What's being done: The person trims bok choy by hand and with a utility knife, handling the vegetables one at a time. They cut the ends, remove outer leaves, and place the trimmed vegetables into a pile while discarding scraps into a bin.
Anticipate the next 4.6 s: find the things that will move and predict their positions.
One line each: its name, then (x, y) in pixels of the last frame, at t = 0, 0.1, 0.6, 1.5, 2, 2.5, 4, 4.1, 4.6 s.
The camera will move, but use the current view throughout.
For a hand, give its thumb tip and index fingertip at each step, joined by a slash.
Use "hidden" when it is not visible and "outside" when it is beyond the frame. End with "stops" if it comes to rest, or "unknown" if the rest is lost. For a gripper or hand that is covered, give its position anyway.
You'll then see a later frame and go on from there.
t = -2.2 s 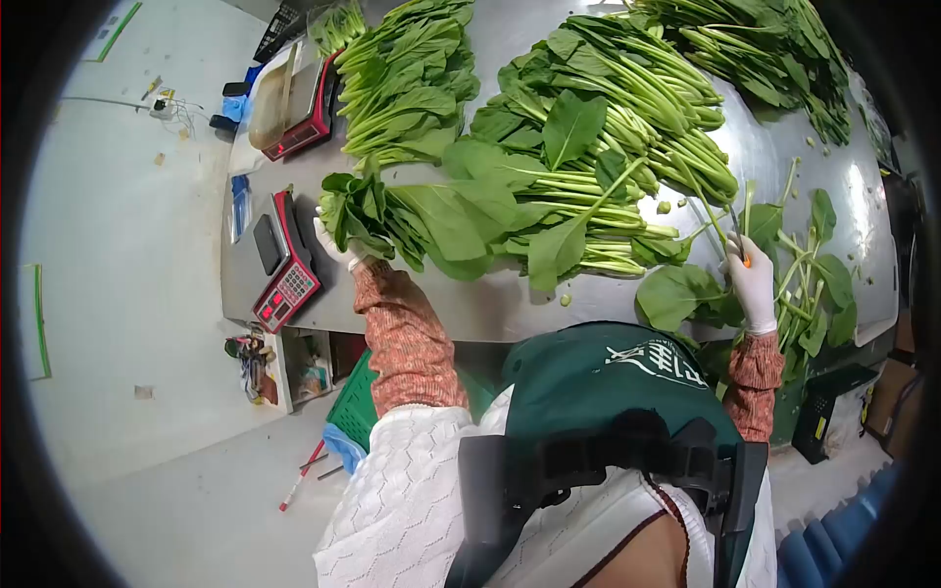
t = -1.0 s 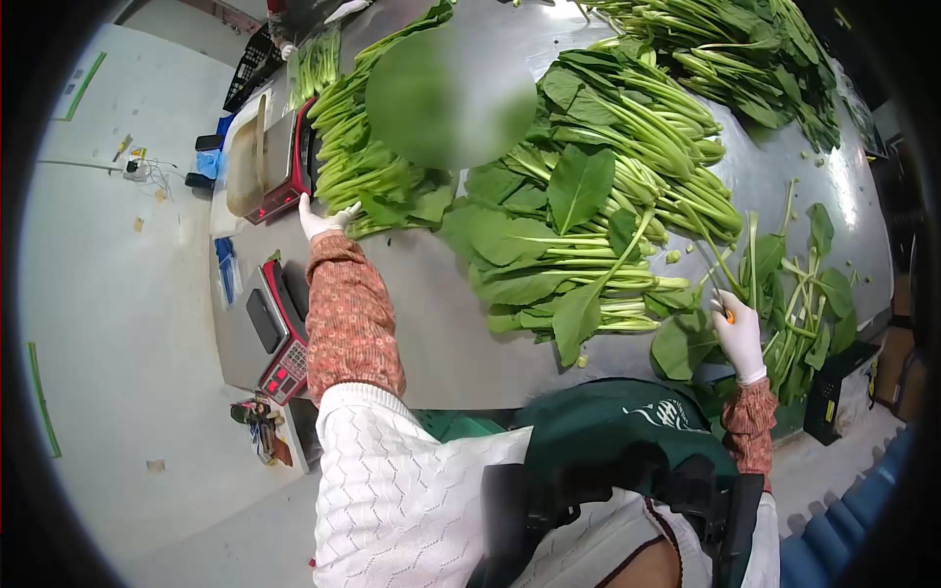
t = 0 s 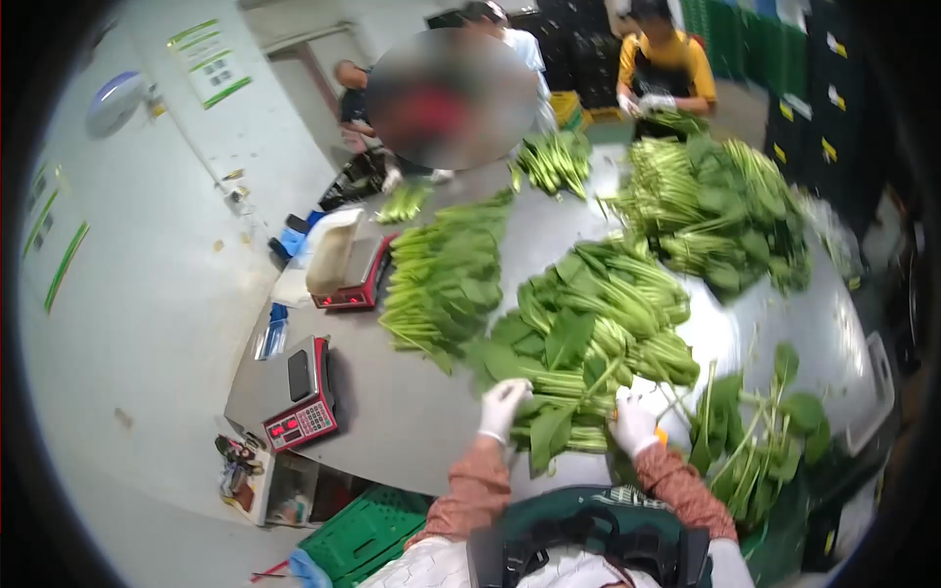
orange-handled utility knife: (647, 425) (649, 426) (622, 397) (653, 403) (653, 405) (656, 410) (643, 434) (660, 440) (657, 420)
bunch of trimmed bok choy: hidden hidden (559, 403) (594, 407) (595, 413) (607, 429) (478, 398) (459, 406) (485, 405)
left hand: (523, 386)/(526, 382) (532, 392)/(537, 389) (534, 400)/(535, 393) (603, 414)/(599, 391) (605, 416)/(607, 405) (623, 435)/(626, 411) (494, 392)/(490, 390) (474, 395)/(472, 397) (497, 396)/(495, 395)
right hand: (613, 415)/(622, 393) (612, 418)/(620, 407) (606, 400)/(607, 397) (638, 405)/(636, 389) (645, 406)/(641, 388) (630, 426)/(625, 411) (618, 435)/(611, 410) (629, 438)/(624, 415) (656, 424)/(655, 410)

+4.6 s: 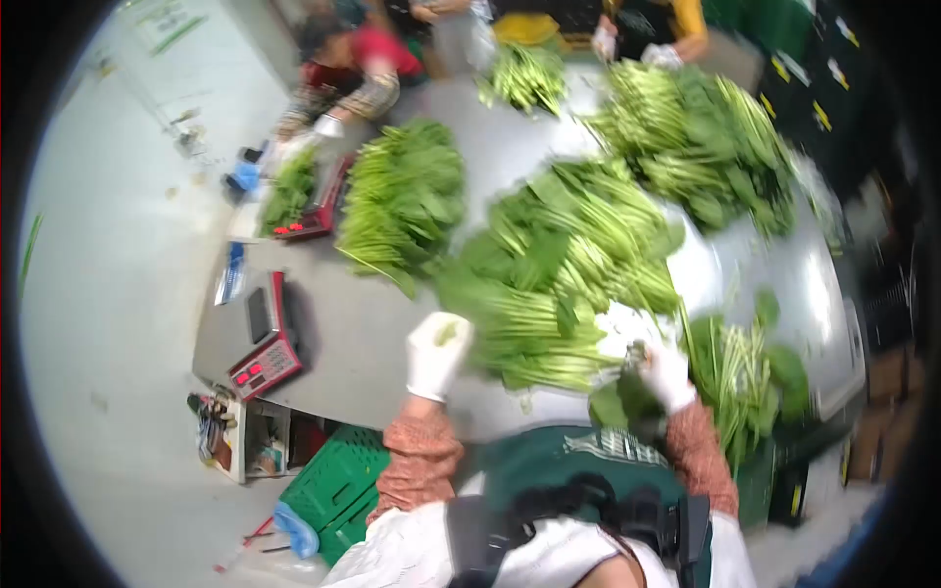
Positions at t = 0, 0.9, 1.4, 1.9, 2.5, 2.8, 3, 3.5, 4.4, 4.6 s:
orange-handled utility knife: (638, 354) (603, 334) (666, 327) (635, 347) (656, 346) (665, 346) (740, 309) (655, 352) (672, 325) (668, 344)
bunch of trimmed bok choy: (453, 335) (473, 326) (519, 347) (570, 343) (583, 369) (575, 368) (491, 343) (449, 344) (567, 334) (591, 340)
left hand: (466, 325)/(463, 324) (538, 353)/(548, 322) (567, 354)/(570, 322) (578, 344)/(578, 319) (597, 371)/(604, 354) (583, 355)/(587, 342) (472, 308)/(474, 287) (442, 306)/(439, 292) (610, 350)/(629, 324) (609, 350)/(614, 325)
right hand: (637, 359)/(636, 343) (583, 343)/(589, 328) (649, 331)/(655, 317) (628, 341)/(627, 321) (629, 359)/(613, 337) (643, 344)/(642, 338) (717, 306)/(720, 298) (649, 354)/(646, 348) (652, 324)/(649, 331) (650, 342)/(650, 320)

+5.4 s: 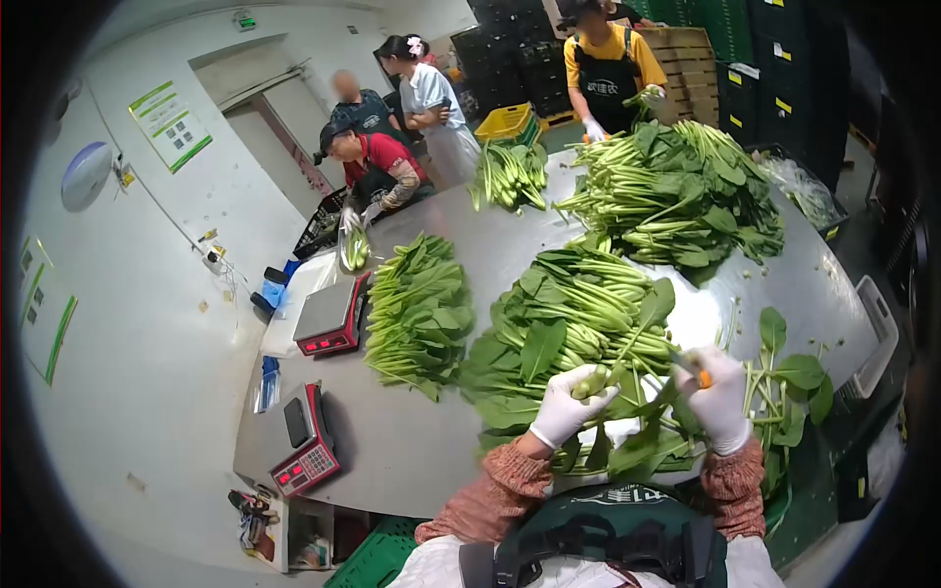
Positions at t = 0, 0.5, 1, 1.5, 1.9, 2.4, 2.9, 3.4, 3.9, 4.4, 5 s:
orange-handled utility knife: (697, 373) (683, 416) (625, 415) (626, 394) (587, 403) (645, 416) (654, 354) (639, 395) (632, 408) (643, 400) (643, 444)
bunch of trimmed bok choy: (595, 400) (640, 415) (552, 416) (459, 418) (457, 426) (458, 420) (482, 429) (559, 411) (580, 411) (559, 411) (464, 432)
left hand: (617, 392)/(615, 383) (658, 426)/(656, 376) (572, 413)/(563, 397) (464, 404)/(450, 392) (458, 412)/(443, 400) (474, 414)/(463, 404) (496, 417)/(484, 406) (589, 416)/(591, 389) (592, 417)/(591, 393) (573, 408)/(569, 384) (441, 403)/(422, 384)
right hand: (682, 378)/(689, 364) (654, 421)/(659, 404) (623, 417)/(621, 400) (619, 396)/(617, 391) (590, 401)/(587, 395) (610, 411)/(606, 391) (627, 360)/(632, 364) (610, 400)/(617, 388) (638, 401)/(634, 376) (616, 409)/(615, 377) (610, 441)/(606, 434)

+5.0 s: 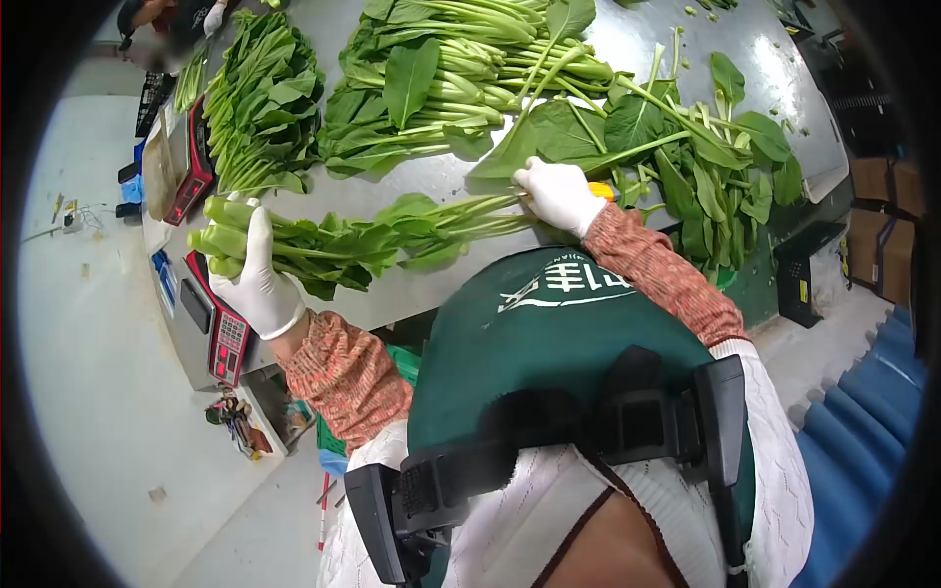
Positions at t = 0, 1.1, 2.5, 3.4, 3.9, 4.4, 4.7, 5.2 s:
orange-handled utility knife: (581, 191) (585, 127) (697, 119) (544, 177) (646, 146) (726, 260) (744, 278) (791, 171)
bunch of trimmed bok choy: (294, 247) (468, 186) (251, 183) (263, 173) stops
pile of loose leaves and stem scraps: (698, 159) (698, 159) (698, 159) (691, 170) (719, 176) (744, 223) (737, 243) hidden
left hand: (256, 213)/(229, 199) (491, 185)/(489, 143) (189, 218)/(196, 206) (287, 270)/(287, 265) (428, 191)/(415, 168) (667, 288)/(672, 243) (661, 257)/(661, 223) (612, 218)/(606, 199)
right hand: (533, 188)/(527, 178) (552, 123)/(542, 108) (674, 113)/(670, 96) (496, 205)/(485, 196) (626, 142)/(649, 110) (719, 240)/(741, 237) (741, 271)/(748, 271) (783, 173)/(796, 169)

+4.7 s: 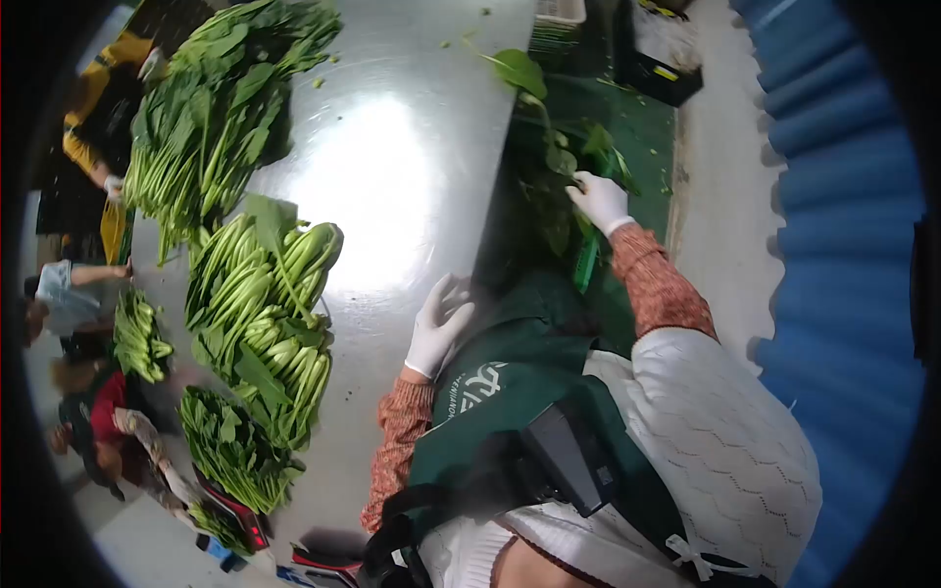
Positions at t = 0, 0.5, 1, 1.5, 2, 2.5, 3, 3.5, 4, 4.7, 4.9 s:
orange-handled utility knife: (578, 185) (505, 63) (479, 131) (236, 257) (220, 257) (258, 279) (313, 290) (264, 324) (321, 350) (349, 224) (377, 170)
bunch of trimmed bok choy: hidden hidden hidden hidden hidden hidden (272, 340) (253, 403) (294, 388) (278, 418) (263, 482)
large pile of untrimmed bok choy: (262, 316) (262, 316) (262, 316) (262, 316) (254, 328) (297, 354) (293, 368) stops
loose long-stemmed leaf: (273, 235) (273, 235) (273, 235) (280, 232) (286, 228) (294, 224) (370, 123) stops
left hand: (472, 308)/(453, 277) (408, 341)/(401, 324) (374, 370)/(375, 358) (330, 400)/(293, 394) (310, 380)/(292, 374) (385, 385)/(364, 381) (345, 409)/(326, 403) (298, 426)/(266, 425) (301, 390)/(273, 391) (286, 397)/(270, 400) (253, 448)/(240, 445)
right hand: (568, 187)/(576, 175) (502, 76)/(507, 54) (470, 153)/(458, 128) (234, 272)/(226, 254) (219, 272)/(228, 253) (257, 292)/(256, 278) (316, 299)/(308, 288) (273, 356)/(279, 344) (318, 345)/(290, 340) (334, 264)/(330, 258) (376, 185)/(362, 169)

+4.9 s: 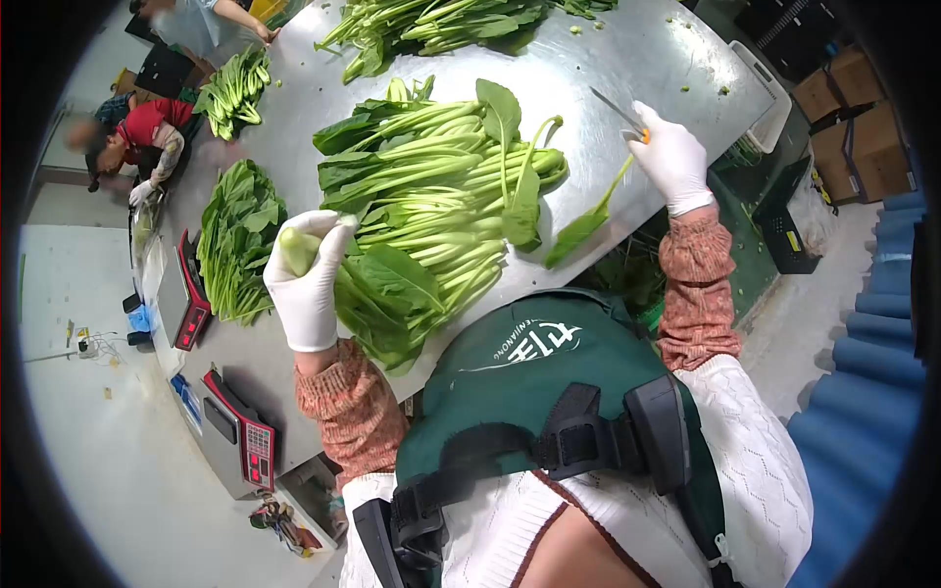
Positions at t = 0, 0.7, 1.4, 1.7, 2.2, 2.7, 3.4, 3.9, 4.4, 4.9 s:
orange-handled utility knife: (634, 125) (509, 152) (493, 153) (553, 169) (617, 166) (557, 159) (465, 191) (588, 126) (446, 182) (425, 157)
bunch of trimmed bok choy: (321, 268) (327, 284) (358, 221) (403, 209) (483, 217) (333, 255) (296, 282) (278, 320) (293, 303) (294, 232)
left hand: (348, 226)/(335, 213) (345, 256)/(326, 233) (425, 221)/(433, 169) (457, 202)/(450, 164) (486, 200)/(485, 171) (280, 229)/(273, 205) (271, 247)/(260, 238) (276, 283)/(261, 278) (304, 271)/(290, 268) (359, 219)/(342, 175)
right hand: (626, 134)/(621, 115) (509, 155)/(504, 145) (462, 171)/(472, 180) (525, 173)/(515, 151) (605, 169)/(603, 161) (525, 178)/(511, 161) (468, 195)/(463, 184) (569, 135)/(562, 127) (433, 199)/(442, 192) (391, 179)/(398, 159)

